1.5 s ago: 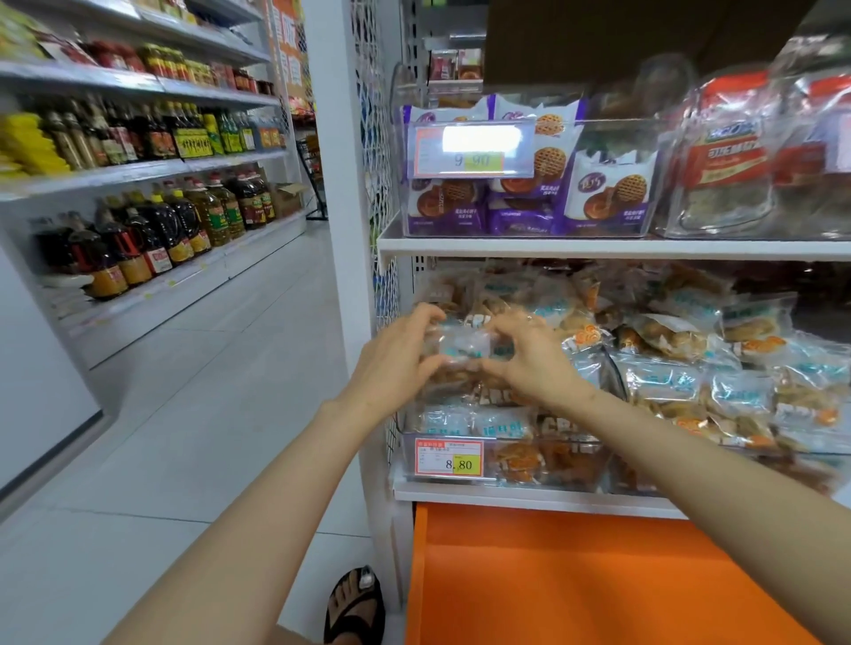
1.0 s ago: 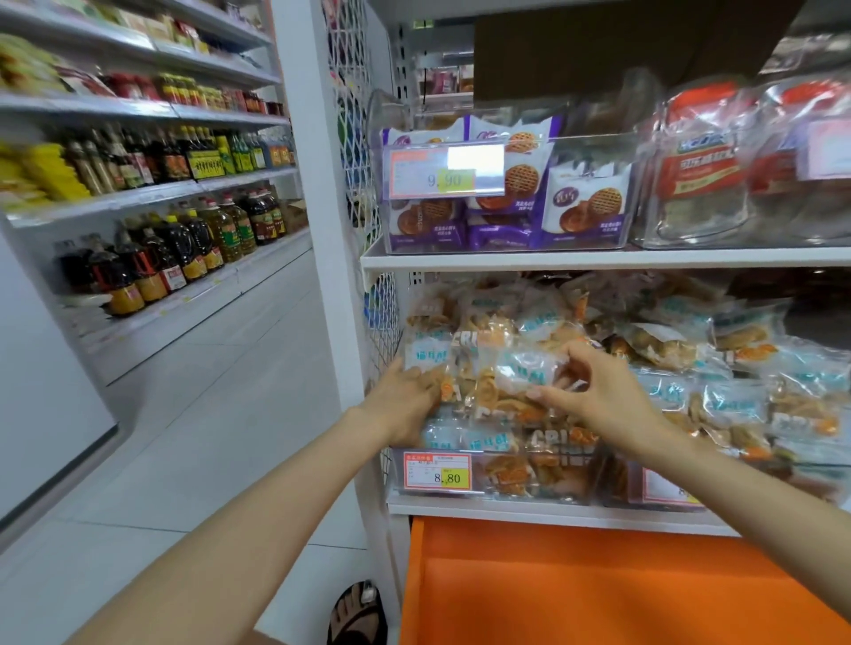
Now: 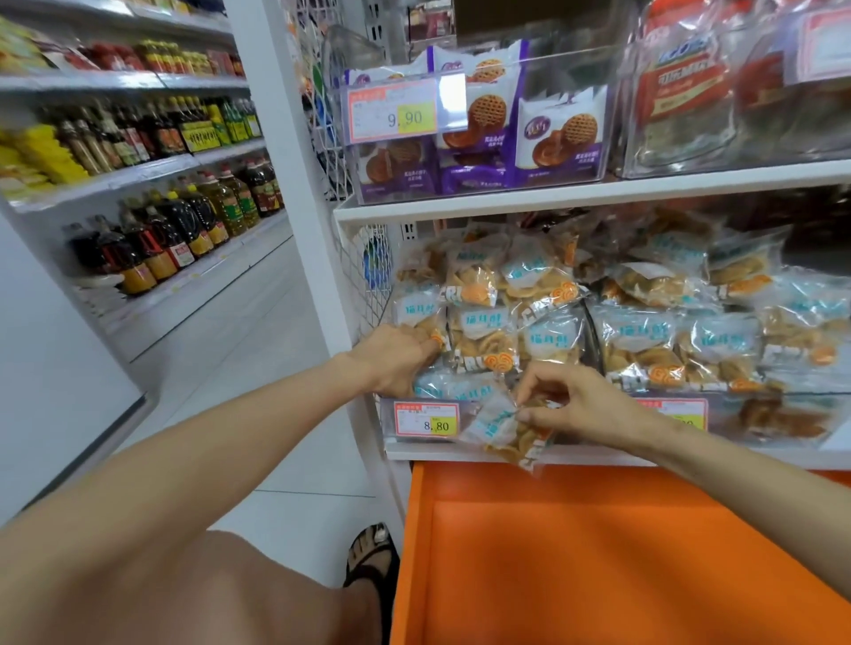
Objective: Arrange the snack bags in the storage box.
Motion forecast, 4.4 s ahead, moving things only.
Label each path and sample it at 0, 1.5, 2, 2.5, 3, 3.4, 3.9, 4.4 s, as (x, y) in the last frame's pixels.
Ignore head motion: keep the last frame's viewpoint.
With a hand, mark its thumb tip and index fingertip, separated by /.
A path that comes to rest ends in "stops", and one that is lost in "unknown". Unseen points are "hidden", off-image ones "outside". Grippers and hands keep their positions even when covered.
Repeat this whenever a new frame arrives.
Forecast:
clear snack bag with teal lettering: (505, 426) (429, 345) (440, 378) (446, 379) (435, 381) hidden hidden hidden
clear snack bag with teal lettering: (473, 273) (473, 273) (464, 330) (464, 328) (454, 328) (472, 261) (426, 312) (428, 319)
left hand: (423, 386)/(427, 352) (428, 345)/(420, 312) (425, 376)/(448, 360) (426, 372)/(433, 376) (411, 353)/(437, 354) (431, 377)/(460, 360) (414, 348)/(429, 330) (416, 378)/(432, 346)
right hand: (516, 416)/(520, 408) (472, 376)/(459, 344) (503, 379)/(490, 369) (499, 373)/(488, 366) (444, 326)/(452, 306) (471, 267)/(496, 258) (435, 325)/(448, 324) (415, 275)/(422, 227)

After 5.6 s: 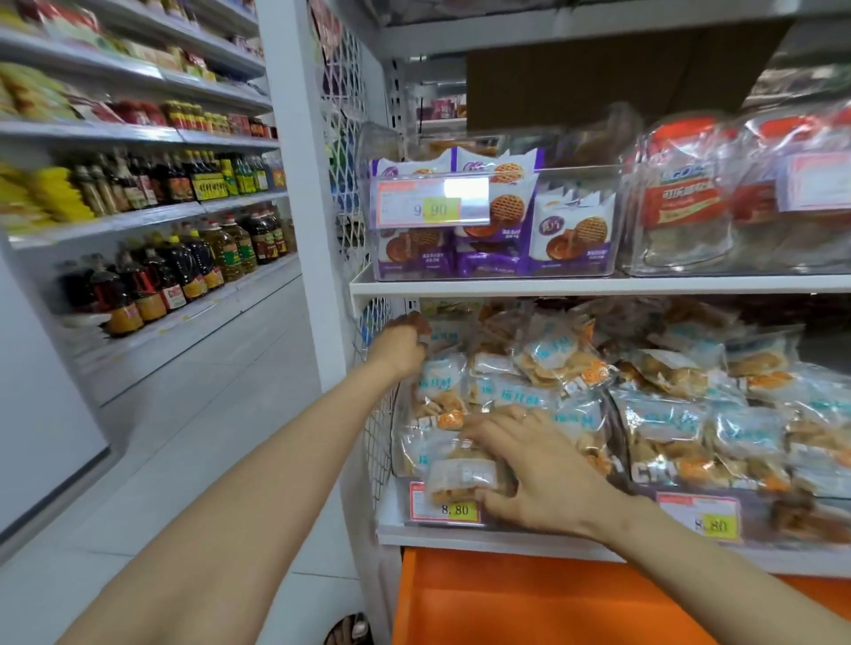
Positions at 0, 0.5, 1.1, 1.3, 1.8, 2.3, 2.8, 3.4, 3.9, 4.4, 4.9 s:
clear snack bag with teal lettering: (460, 472) (434, 448) (423, 435) (423, 434) (423, 433) (434, 443) (448, 445) stops
left hand: (422, 342)/(424, 326) (420, 336)/(424, 336) (424, 337)/(438, 321) (432, 331)/(436, 310) (437, 335)/(443, 324) (438, 347)/(443, 319) (447, 345)/(452, 311) (445, 337)/(429, 287) (427, 355)/(439, 348) (436, 356)/(437, 330) (435, 352)/(420, 307)
right hand: (473, 495)/(462, 440) (434, 459)/(435, 410) (420, 434)/(431, 399) (419, 434)/(431, 400) (419, 438)/(432, 401) (435, 450)/(437, 402) (449, 451)/(450, 399) (445, 451)/(447, 402) stops

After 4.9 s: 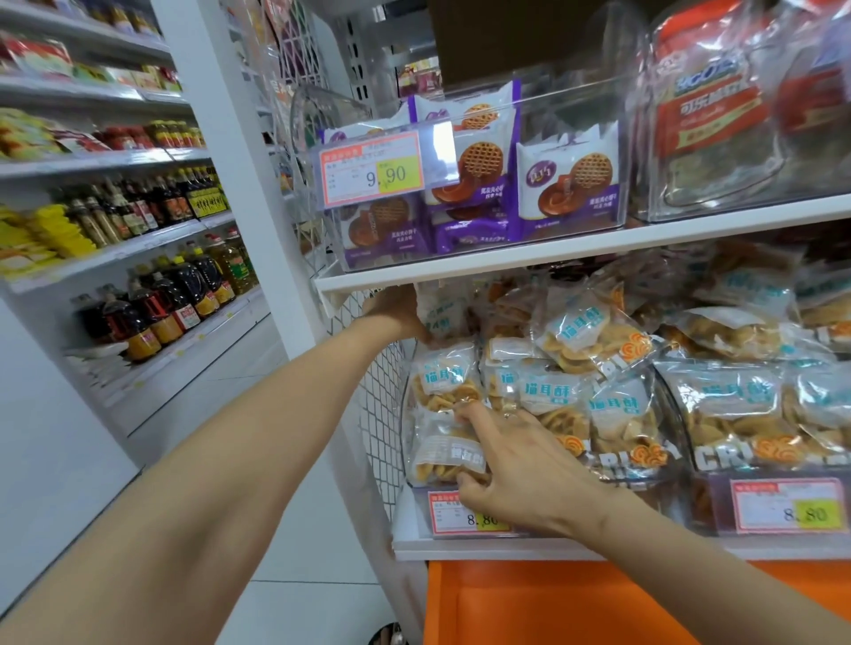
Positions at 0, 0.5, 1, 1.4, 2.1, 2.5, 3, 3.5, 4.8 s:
clear snack bag with teal lettering: (445, 376) (445, 376) (445, 376) (445, 376) (448, 365) (451, 358) (452, 357) (432, 384) hidden
clear snack bag with teal lettering: (447, 450) (447, 448) (447, 452) (442, 449) (436, 434) (434, 430) (438, 419) (482, 384) (446, 380)
left hand: (437, 343)/(416, 295) (426, 356)/(433, 341) (439, 346)/(435, 335) (437, 338)/(427, 320) (429, 334)/(424, 326) (449, 370)/(428, 330) (444, 371)/(407, 334) (444, 350)/(450, 348) (401, 357)/(421, 340)
right hand: (449, 459)/(449, 406) (450, 459)/(450, 404) (448, 460)/(449, 406) (438, 463)/(441, 404) (427, 450)/(441, 396) (419, 445)/(438, 395) (425, 438)/(433, 393) (497, 381)/(481, 383) (473, 438)/(455, 418)

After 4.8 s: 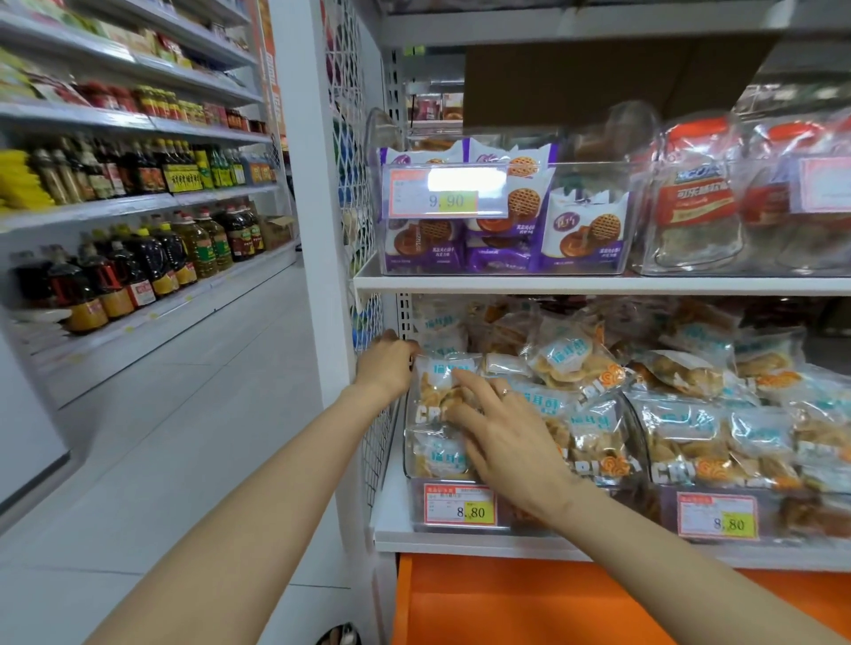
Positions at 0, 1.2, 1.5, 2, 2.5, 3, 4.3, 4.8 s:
clear snack bag with teal lettering: (574, 358) (574, 358) (574, 358) (565, 352) (563, 348) (526, 382) (445, 396) (449, 399)
left hand: (402, 360)/(419, 347) (424, 344)/(411, 338) (446, 402)/(432, 353) (450, 400)/(432, 352) (451, 402)/(437, 341) (446, 404)/(435, 341) (438, 422)/(432, 372) (445, 425)/(442, 362)
right hand: (467, 440)/(453, 420) (451, 421)/(459, 372) (440, 411)/(467, 367) (572, 359)/(613, 352) (568, 346)/(584, 353) (528, 378)/(561, 390) (465, 427)/(453, 376) (533, 341)/(536, 322)

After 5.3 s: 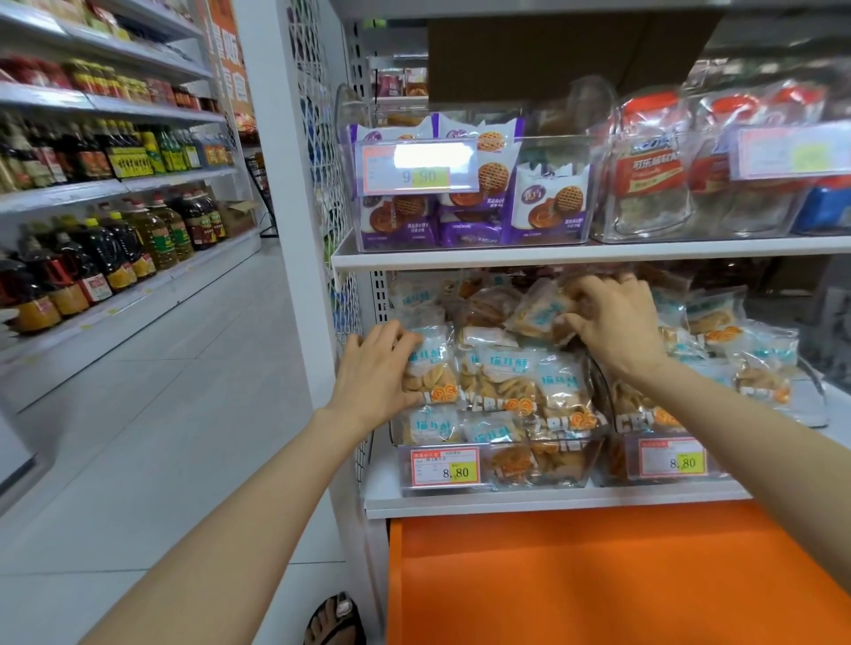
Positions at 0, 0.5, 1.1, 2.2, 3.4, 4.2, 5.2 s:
clear snack bag with teal lettering: (547, 313) (469, 372) (435, 394) (438, 390) (454, 391) hidden (473, 398)
clear snack bag with white back label: (640, 333) (640, 333) (640, 333) (640, 333) (640, 333) (640, 333) (601, 328)
clear snack bag with teal lettering: (505, 379) (505, 379) (505, 379) (509, 376) (490, 376) (488, 382) (501, 375)
left hand: (431, 388)/(422, 330) (427, 396)/(422, 343) (424, 427)/(427, 375) (423, 420)/(430, 362) (454, 425)/(448, 375) (481, 380)/(477, 348) (514, 364)/(506, 333)
right hand: (567, 317)/(577, 296) (468, 376)/(487, 358) (425, 398)/(450, 397) (510, 383)/(528, 329) (561, 327)/(575, 292) (485, 332)/(468, 302) (615, 347)/(614, 313)

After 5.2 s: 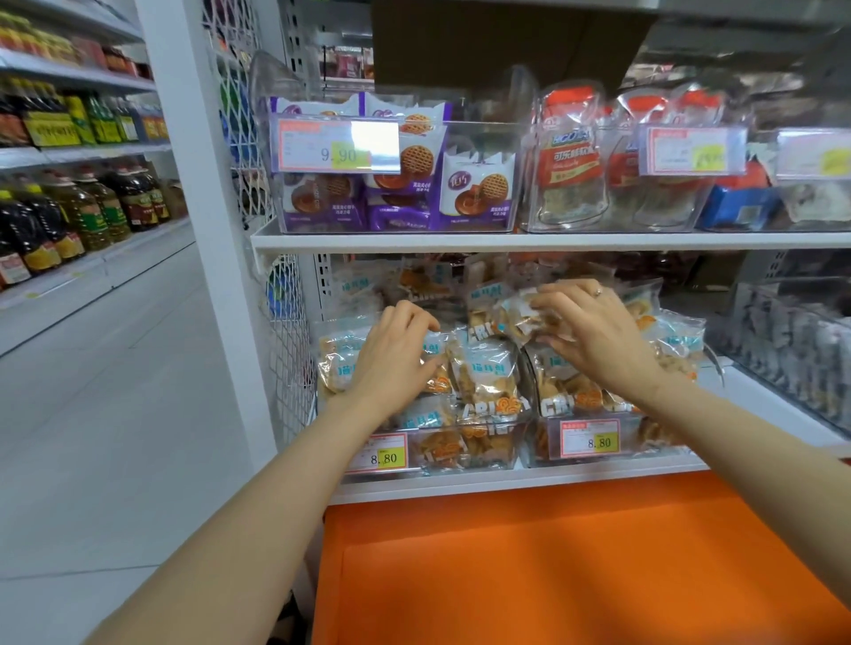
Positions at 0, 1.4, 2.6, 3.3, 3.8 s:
clear snack bag with teal lettering: (342, 366) (342, 366) (342, 366) (382, 380) (378, 374)
clear snack bag with white back label: (529, 317) (557, 301) stops
left hand: (445, 351)/(438, 320) (423, 353)/(422, 314) (427, 364)/(418, 308) (382, 416)/(356, 349) (364, 416)/(367, 362)
right hand: (542, 335)/(541, 302) (485, 360)/(479, 347) (441, 413)/(427, 394) (438, 412)/(443, 401) (440, 418)/(451, 406)

